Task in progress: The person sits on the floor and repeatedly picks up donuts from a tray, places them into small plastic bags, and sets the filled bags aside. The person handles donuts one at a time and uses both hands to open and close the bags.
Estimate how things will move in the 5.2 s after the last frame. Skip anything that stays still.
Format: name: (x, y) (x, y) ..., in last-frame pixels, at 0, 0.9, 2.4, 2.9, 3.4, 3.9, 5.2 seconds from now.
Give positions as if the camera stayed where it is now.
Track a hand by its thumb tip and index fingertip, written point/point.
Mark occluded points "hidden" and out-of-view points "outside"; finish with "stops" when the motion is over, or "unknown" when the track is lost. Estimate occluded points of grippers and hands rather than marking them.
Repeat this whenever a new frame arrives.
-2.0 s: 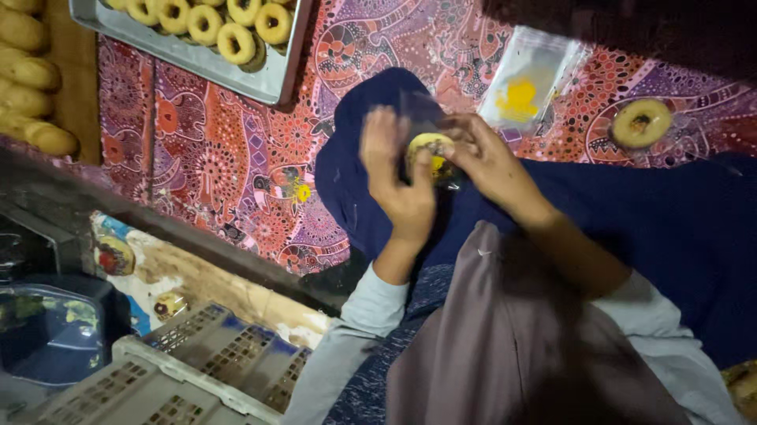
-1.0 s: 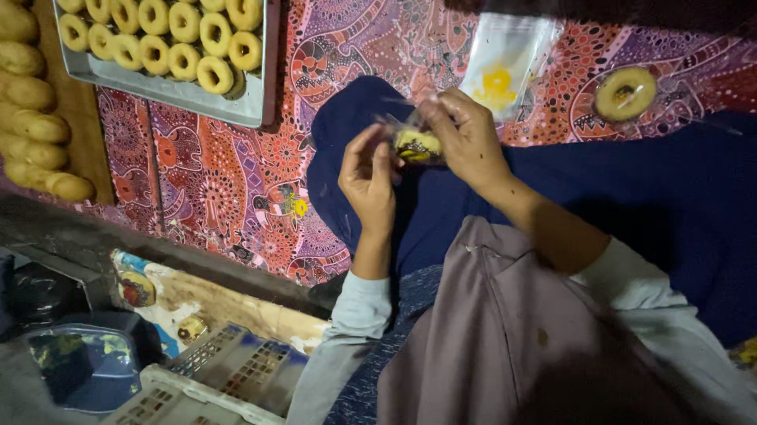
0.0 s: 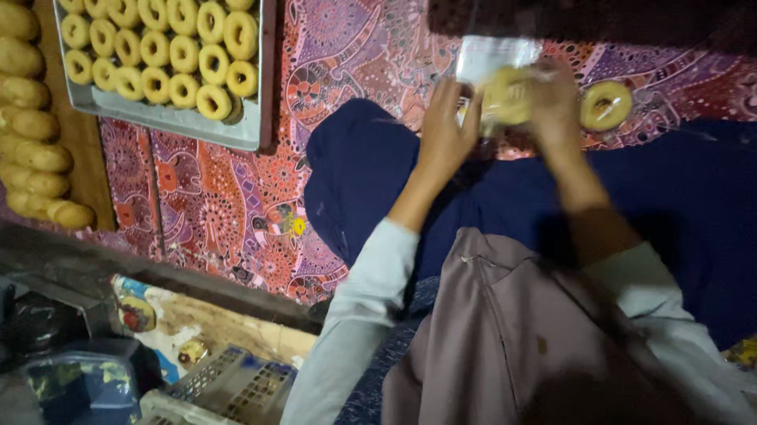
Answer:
bagged donut: (509, 96) (585, 135) stops
chocolate sprinkle donut: hidden hidden outside (440, 112) (426, 140) (396, 221) (404, 225)
clear bag with yellow logo: hidden (484, 103) (415, 96) (427, 100) (426, 133) (396, 213) (401, 217)
left hand: (472, 104)/(461, 98) (467, 97)/(450, 63) (372, 93)/(400, 77) (370, 97)/(391, 62) (479, 220)/(433, 171) (375, 205)/(380, 201) (358, 204)/(365, 191)
right hand: (530, 85)/(534, 71) (499, 101)/(498, 85) outside (446, 150)/(463, 90) (446, 169)/(446, 115) (408, 212)/(407, 204) (413, 199)/(401, 194)

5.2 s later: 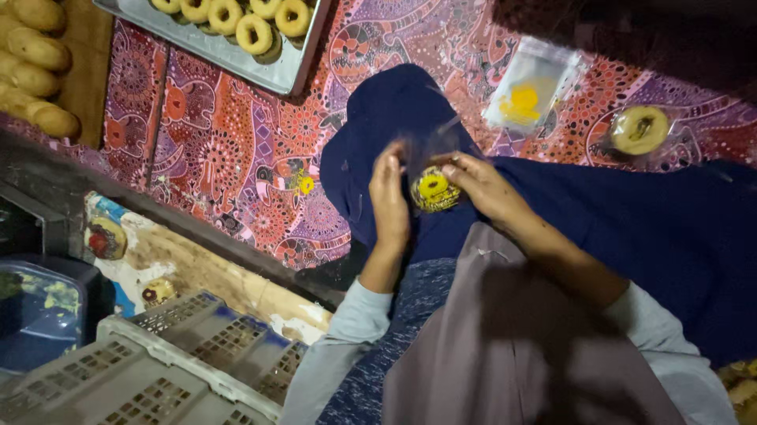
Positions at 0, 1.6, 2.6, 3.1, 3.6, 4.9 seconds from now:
chocolate sprinkle donut: (435, 189) (564, 166) (711, 90) hidden hidden hidden
clear bag with yellow logo: (434, 179) (567, 169) (711, 90) hidden hidden hidden
clear bag with yellow logo: hidden hidden hidden hidden (537, 70) (579, 46)
left hand: (396, 156)/(403, 144) (529, 174)/(519, 182) (689, 77)/(676, 77) (568, 25)/(556, 10) (545, 54)/(541, 53) (575, 89)/(584, 80)
right hand: (449, 164)/(433, 158) outside (720, 91)/(749, 66) outside outside (592, 88)/(592, 46)

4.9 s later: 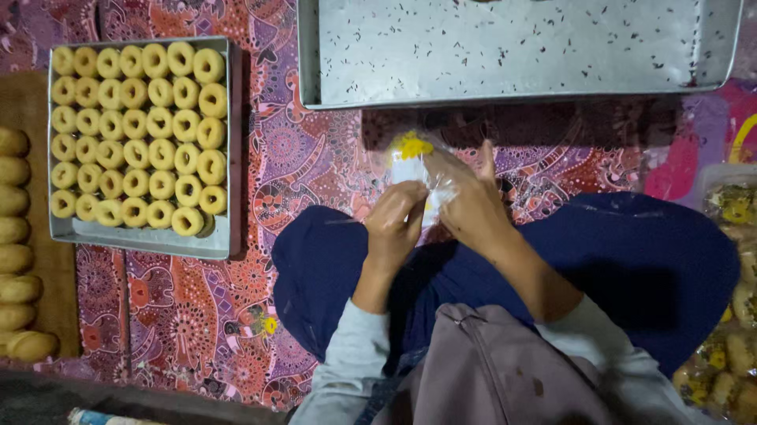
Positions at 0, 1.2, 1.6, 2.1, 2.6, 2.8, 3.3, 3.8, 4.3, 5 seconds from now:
chocolate sprinkle donut: hidden hidden (515, 137) (404, 145) (367, 189) (353, 243) (352, 271) (337, 255) (355, 260) (397, 207)
clear bag with yellow logo: (416, 165) (387, 170) (379, 158) (397, 142) (367, 189) (352, 241) (350, 267) (335, 245) (353, 252) (396, 209)
left hand: (423, 196)/(422, 191) (367, 161)/(371, 148) (354, 157)/(373, 140) (425, 170)/(425, 151) (407, 243)/(398, 216) (343, 236)/(346, 227) (347, 244)/(347, 235) (323, 246)/(305, 232) (327, 236)/(337, 234) (377, 220)/(373, 217)
right hand: (439, 190)/(429, 161) (466, 67)/(472, 45) (492, 146)/(525, 78) (418, 180)/(428, 136) (401, 205)/(391, 166) (371, 229)/(374, 215) (345, 243)/(328, 226) (372, 245)/(363, 226) (363, 224)/(363, 225) (401, 198)/(410, 179)

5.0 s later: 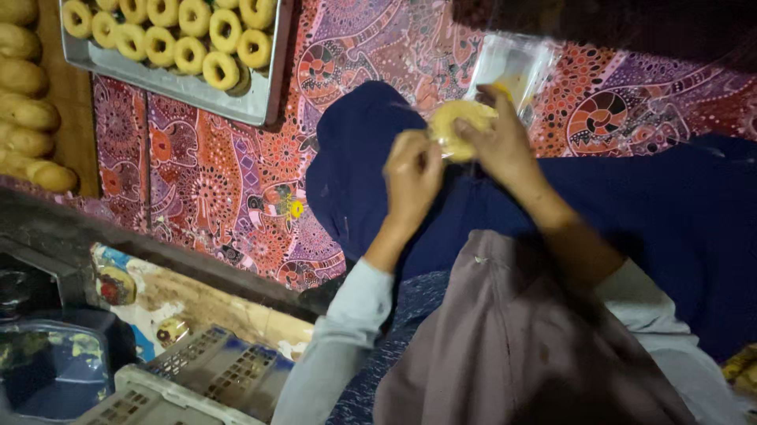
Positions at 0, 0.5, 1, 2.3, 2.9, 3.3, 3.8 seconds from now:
chocolate sprinkle donut: (461, 128) (516, 132) (572, 136) stops
clear bag with yellow logo: (459, 130) (515, 133) (572, 136) stops
chocolate sprinkle donut: hidden hidden hidden outside (452, 74) (410, 132) (397, 181)
clear bag with yellow logo: hidden (513, 95) (510, 88) (439, 79) (445, 65) (405, 129) (393, 176)
left hand: (432, 141)/(427, 138) (501, 90)/(508, 78) (495, 61)/(488, 26) (410, 73)/(423, 63) (434, 74)/(462, 50) (424, 155)/(421, 139) (383, 162)/(390, 156)
right hand: (465, 117)/(479, 94) (569, 77)/(591, 56) (538, 76)/(544, 49) outside (448, 97)/(466, 41) (442, 143)/(435, 116) (396, 177)/(383, 161)

